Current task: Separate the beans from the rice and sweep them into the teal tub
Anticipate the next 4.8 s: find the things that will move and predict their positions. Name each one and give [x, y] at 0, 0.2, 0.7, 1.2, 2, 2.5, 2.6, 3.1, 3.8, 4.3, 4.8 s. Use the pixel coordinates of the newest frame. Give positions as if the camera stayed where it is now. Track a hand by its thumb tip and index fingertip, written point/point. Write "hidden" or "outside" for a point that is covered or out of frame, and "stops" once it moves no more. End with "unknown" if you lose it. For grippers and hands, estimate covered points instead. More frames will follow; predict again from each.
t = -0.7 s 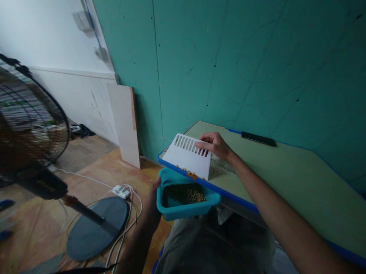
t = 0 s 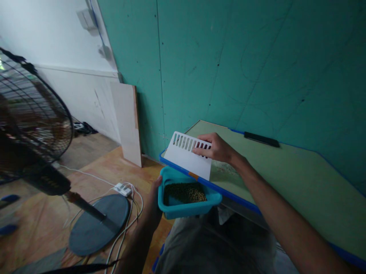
teal plastic tub: [186, 194] [187, 194] [188, 194] [183, 192] [153, 182] [157, 181] stops
white slotted plastic scraper: [189, 155] [190, 151] [201, 135] [188, 142] [190, 142] [192, 140] [194, 140] [186, 150] [188, 147] [195, 143] [194, 145]
left hand: [164, 175]/[174, 176] [164, 175]/[172, 177] [165, 175]/[173, 178] [161, 174]/[171, 175] [130, 171]/[140, 173] [132, 171]/[144, 170] [132, 171]/[144, 170] [134, 171]/[145, 171] [135, 171]/[146, 172] stops
right hand: [194, 152]/[200, 153] [195, 146]/[200, 148] [203, 129]/[205, 134] [190, 138]/[195, 142] [193, 136]/[195, 139] [196, 133]/[198, 138] [197, 132]/[200, 138] [192, 139]/[197, 145] [193, 137]/[198, 143] [199, 133]/[204, 141] [199, 134]/[203, 142]

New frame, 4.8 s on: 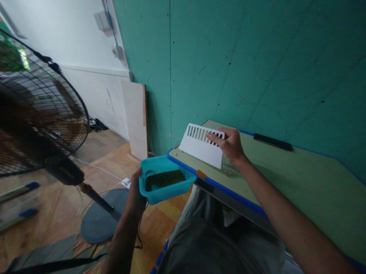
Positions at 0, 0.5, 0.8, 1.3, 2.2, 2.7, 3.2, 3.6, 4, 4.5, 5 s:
teal plastic tub: [166, 179] [166, 179] [165, 180] [165, 179] [167, 179] [166, 180] [164, 183] [170, 185] stops
white slotted plastic scraper: [202, 145] [196, 148] [206, 141] [208, 142] [193, 149] [205, 136] [208, 135] [207, 137] [204, 139] stops
left hand: [146, 166]/[156, 166] [146, 166]/[154, 168] [145, 166]/[154, 168] [144, 167]/[155, 167] [145, 167]/[155, 167] [145, 167]/[154, 168] [143, 167]/[153, 170] [148, 168]/[156, 170] [148, 168]/[154, 171] [149, 168]/[157, 172] [150, 169]/[160, 173]
right hand: [208, 134]/[212, 142] [203, 137]/[209, 144] [212, 131]/[216, 139] [214, 132]/[218, 139] [200, 137]/[202, 143] [214, 127]/[215, 134] [217, 127]/[219, 135] [214, 128]/[214, 137] [211, 130]/[213, 138] stops

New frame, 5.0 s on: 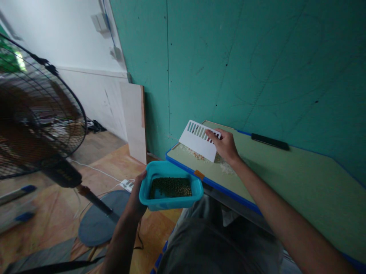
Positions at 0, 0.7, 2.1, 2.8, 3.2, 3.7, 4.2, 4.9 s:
teal plastic tub: [170, 186] [172, 186] hidden [172, 186] [172, 186] [172, 186] [172, 186] [184, 190]
white slotted plastic scraper: [200, 140] [197, 142] [197, 143] [197, 143] [196, 144] [195, 145] [193, 147] [191, 149]
right hand: [207, 131]/[209, 139] [204, 132]/[207, 141] [205, 132]/[207, 140] [204, 132]/[206, 140] [204, 133]/[205, 140] [203, 134]/[204, 141] [201, 135]/[203, 143] [198, 137]/[201, 145]

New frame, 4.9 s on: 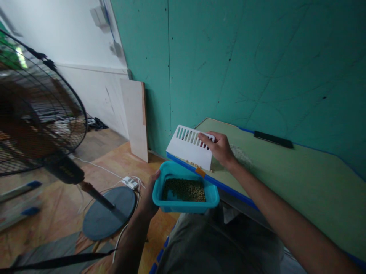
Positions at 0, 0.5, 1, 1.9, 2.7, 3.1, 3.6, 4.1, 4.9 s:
white slotted plastic scraper: [192, 147] [195, 140] [197, 144] [199, 150] [217, 136] [229, 135] [228, 137] [219, 138] [226, 133]
right hand: [199, 135]/[202, 143] [204, 129]/[205, 139] [207, 131]/[208, 140] [209, 137]/[210, 146] [229, 126]/[228, 136] [238, 125]/[240, 135] [235, 127]/[234, 135] [226, 129]/[225, 137] [238, 125]/[236, 132]

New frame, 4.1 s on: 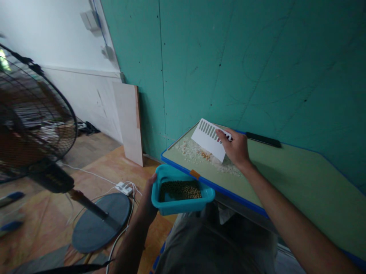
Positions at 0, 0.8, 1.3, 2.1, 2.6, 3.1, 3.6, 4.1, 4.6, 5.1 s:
white slotted plastic scraper: [212, 139] [218, 135] [215, 141] [212, 136] [227, 148] [226, 150] [224, 151] [222, 155] [221, 157] [217, 157]
left hand: [159, 174]/[166, 173] [160, 173]/[167, 176] [160, 174]/[169, 175] [155, 173]/[163, 175] [165, 175]/[173, 178] [166, 177]/[171, 180] [166, 177]/[174, 179] [167, 181]/[170, 179] [166, 178]/[175, 177] [167, 177]/[175, 177]
right hand: [218, 131]/[218, 139] [229, 127]/[228, 134] [225, 135]/[226, 134] [222, 130]/[221, 128] [238, 136]/[233, 134] [235, 139]/[229, 136] [236, 139]/[230, 136] [231, 142]/[226, 140] [230, 143]/[225, 142] [227, 144]/[222, 142]

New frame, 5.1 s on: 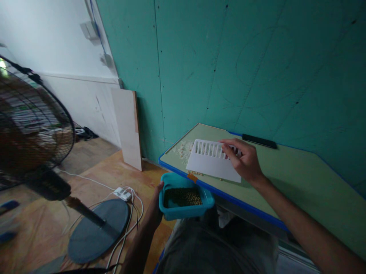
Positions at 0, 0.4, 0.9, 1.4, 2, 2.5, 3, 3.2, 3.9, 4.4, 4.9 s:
teal plastic tub: [184, 196] [184, 196] [184, 196] [183, 197] [183, 196] [184, 198] [183, 198] [185, 199] [196, 206] [200, 207] [211, 215]
white slotted plastic scraper: [214, 160] [211, 161] [210, 162] [207, 163] [207, 163] [206, 163] [225, 152] [221, 154] [217, 154] [213, 158] [222, 159]
left hand: [165, 181]/[173, 181] [165, 181]/[173, 182] [165, 181]/[175, 182] [164, 182]/[175, 183] [165, 181]/[175, 184] [163, 181]/[168, 183] [163, 181]/[171, 183] [165, 182]/[170, 186] [173, 185]/[181, 187] [178, 186]/[186, 185] [185, 188]/[194, 185]
right hand: [223, 147]/[219, 145] [221, 147]/[217, 145] [220, 149]/[215, 147] [218, 150]/[214, 148] [218, 150]/[214, 148] [219, 149]/[215, 146] [235, 138]/[232, 138] [231, 140]/[228, 141] [228, 141]/[225, 141] [223, 144]/[220, 144] [235, 145]/[231, 145]

